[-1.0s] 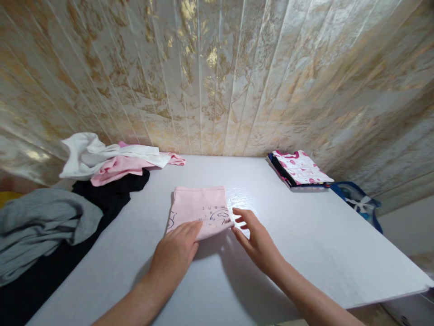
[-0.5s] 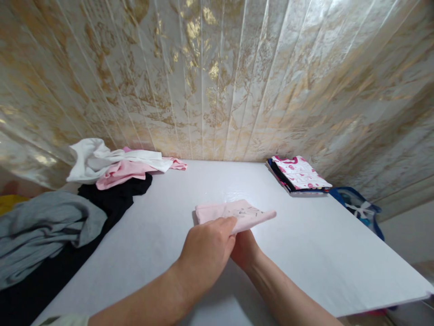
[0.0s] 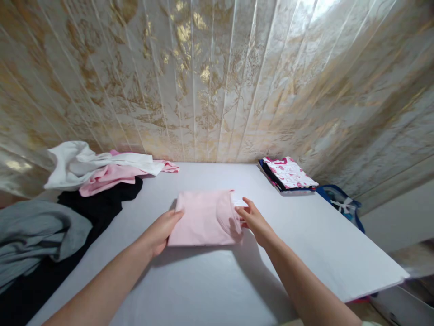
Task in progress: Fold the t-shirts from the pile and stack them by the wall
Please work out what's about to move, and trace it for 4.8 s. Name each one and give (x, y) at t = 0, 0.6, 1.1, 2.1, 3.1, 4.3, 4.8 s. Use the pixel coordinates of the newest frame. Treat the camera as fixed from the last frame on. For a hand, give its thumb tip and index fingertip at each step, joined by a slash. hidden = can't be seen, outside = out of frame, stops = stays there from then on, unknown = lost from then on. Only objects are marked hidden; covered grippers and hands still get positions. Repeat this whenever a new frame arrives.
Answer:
folded pale pink t-shirt: (206, 218) (207, 227) (210, 225) (207, 226) (207, 227) (203, 228) (202, 228)
left hand: (192, 211)/(194, 212) (225, 296)/(225, 292) (202, 225)/(204, 212) (189, 194)/(188, 188) (189, 192)/(187, 192) (184, 193)/(189, 189) (187, 191)/(189, 192)
right hand: (236, 208)/(241, 199) (226, 194)/(218, 183) (212, 216)/(206, 204) (228, 195)/(226, 192) (228, 192)/(226, 192) (187, 194)/(188, 198) (189, 192)/(189, 199)

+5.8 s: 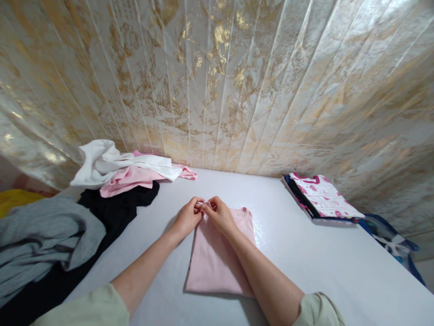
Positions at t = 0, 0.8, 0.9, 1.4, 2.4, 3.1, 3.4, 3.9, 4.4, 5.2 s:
folded pale pink t-shirt: (218, 252) (217, 251) (218, 250) (223, 250) (228, 251) stops
left hand: (205, 211)/(205, 203) (203, 209)/(204, 206) (203, 211)/(206, 206) (202, 206)/(203, 198) (245, 208)/(245, 208) (251, 214)/(248, 215) (249, 210)/(250, 217) (246, 210)/(246, 217) (245, 212)/(244, 216) (238, 207)/(238, 219)
right hand: (204, 205)/(206, 207) (210, 207)/(209, 207) (210, 206)/(208, 207) (246, 198)/(239, 193) (254, 215)/(247, 209) (252, 213)/(249, 211) (254, 210)/(252, 209) (249, 209)/(248, 211) (250, 207)/(250, 212) (251, 208)/(252, 209)

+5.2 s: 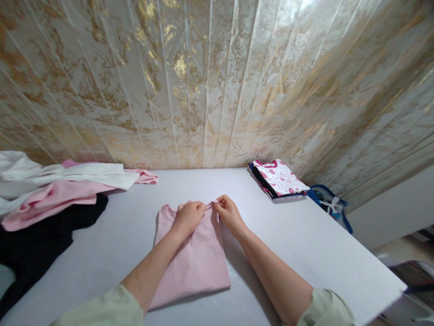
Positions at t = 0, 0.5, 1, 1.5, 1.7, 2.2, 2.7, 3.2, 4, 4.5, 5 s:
left hand: (202, 205)/(203, 217) (202, 210)/(203, 213) (202, 209)/(202, 211) (193, 199)/(199, 200) (201, 227)/(203, 218) (194, 238)/(198, 226) (205, 278)/(208, 252) (208, 282)/(211, 255) (210, 285)/(211, 252) (186, 252)/(181, 232) (184, 253)/(176, 234)
right hand: (214, 204)/(216, 204) (215, 206)/(214, 200) (212, 215)/(210, 216) (213, 215)/(209, 215) (213, 214)/(208, 214) (203, 211)/(198, 207) (186, 213)/(188, 212) (190, 209)/(189, 208) (176, 215)/(169, 215) (178, 222)/(170, 214) (164, 228)/(161, 215)

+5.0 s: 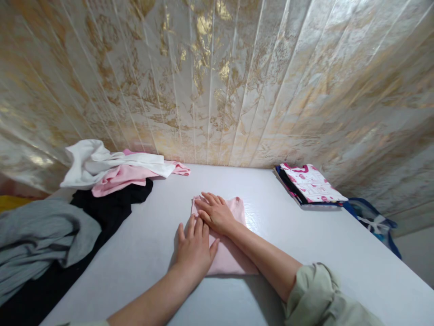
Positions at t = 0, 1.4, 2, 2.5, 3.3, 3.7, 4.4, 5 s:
left hand: (214, 238)/(207, 221) (226, 238)/(223, 218) (226, 283)/(226, 245) (230, 322)/(227, 269) (228, 308)/(228, 260) (247, 302)/(242, 259) (239, 250)/(242, 236) (241, 238)/(243, 223)
right hand: (198, 213)/(195, 202) (230, 224)/(229, 207) (227, 237)/(228, 217) (216, 264)/(213, 235) (237, 318)/(232, 265) (248, 262)/(239, 241) (242, 271)/(240, 240) (246, 279)/(242, 248)

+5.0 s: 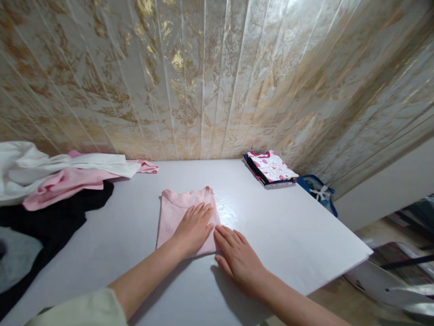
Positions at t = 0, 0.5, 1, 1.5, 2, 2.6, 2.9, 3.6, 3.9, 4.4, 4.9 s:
left hand: (211, 224)/(214, 209) (199, 267)/(200, 236) (171, 217)/(169, 202) (181, 220)/(180, 204) (180, 203)/(179, 190) (180, 212)/(179, 197) (197, 250)/(192, 223) (200, 279)/(199, 238) (202, 280)/(199, 239) (191, 231)/(185, 209) (180, 234)/(171, 213)
right hand: (216, 257)/(212, 232) (208, 213)/(207, 199) (181, 226)/(182, 207) (189, 214)/(189, 200) (185, 210)/(186, 196) (184, 203)/(184, 190) (184, 203)/(184, 191) (174, 208)/(168, 196) (166, 218)/(154, 213) (193, 202)/(187, 194) (199, 222)/(201, 204)

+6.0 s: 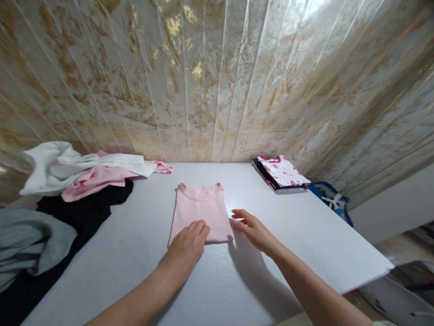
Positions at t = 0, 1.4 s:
folded pale pink t-shirt: (201, 214) (325, 166)
left hand: (198, 238)/(208, 235) (209, 217)/(208, 219)
right hand: (234, 221)/(231, 213) (332, 162)/(334, 158)

